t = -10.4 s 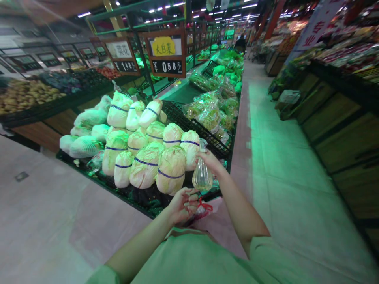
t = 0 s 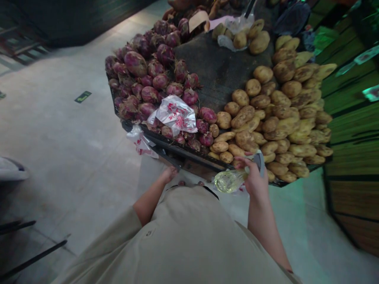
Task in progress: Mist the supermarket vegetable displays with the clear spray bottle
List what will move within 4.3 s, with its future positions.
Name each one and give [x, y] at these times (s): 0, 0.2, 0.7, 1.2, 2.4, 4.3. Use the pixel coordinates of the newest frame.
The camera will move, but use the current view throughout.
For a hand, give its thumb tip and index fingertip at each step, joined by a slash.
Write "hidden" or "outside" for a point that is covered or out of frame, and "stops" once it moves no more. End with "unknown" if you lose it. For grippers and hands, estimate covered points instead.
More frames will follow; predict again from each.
clear spray bottle: [233, 178] [237, 181] [236, 180] [238, 177] [239, 137] [204, 179]

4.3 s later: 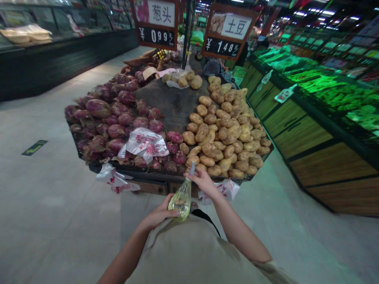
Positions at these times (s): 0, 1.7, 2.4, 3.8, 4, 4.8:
clear spray bottle: [182, 197] [215, 176] [236, 145] [256, 166] [254, 174] [251, 200]
left hand: [179, 212]/[181, 197] [212, 191]/[213, 174] unknown
right hand: [190, 175]/[189, 170] [223, 154]/[218, 148] [245, 120]/[238, 118] [258, 148]/[249, 143] [256, 154]/[247, 150] [251, 177]/[245, 172]

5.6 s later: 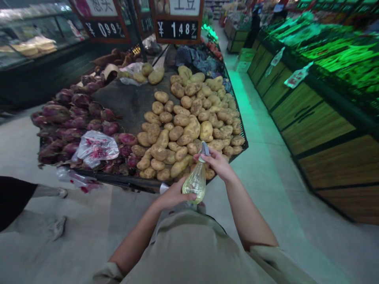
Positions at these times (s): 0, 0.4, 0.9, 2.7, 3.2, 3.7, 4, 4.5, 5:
clear spray bottle: [196, 180] [203, 160] [210, 141] [239, 196] [234, 193] [226, 175] [227, 169] [247, 148] [253, 137]
right hand: [204, 156]/[201, 150] [208, 137]/[202, 131] [220, 113]/[213, 110] [235, 170]/[229, 168] [236, 166]/[230, 164] [231, 149]/[225, 146] [230, 140]/[223, 138] [245, 121]/[236, 121] [253, 115]/[247, 114]

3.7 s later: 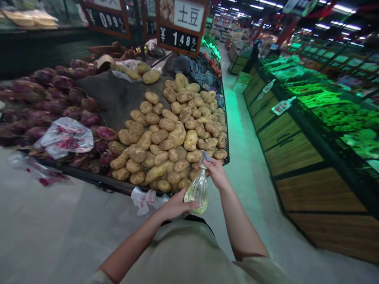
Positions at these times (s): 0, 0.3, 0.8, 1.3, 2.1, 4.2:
clear spray bottle: [198, 189] [200, 183] [223, 164] [231, 154] [236, 149] [245, 192]
left hand: [199, 206]/[198, 190] [202, 196]/[198, 183] [228, 174]/[218, 164] [236, 165]/[223, 156] [242, 158]/[227, 150] [259, 203]/[240, 196]
right hand: [207, 163]/[202, 159] [207, 154]/[201, 150] [225, 138]/[217, 136] [233, 133]/[228, 131] [239, 125]/[232, 126] [234, 167]/[230, 169]

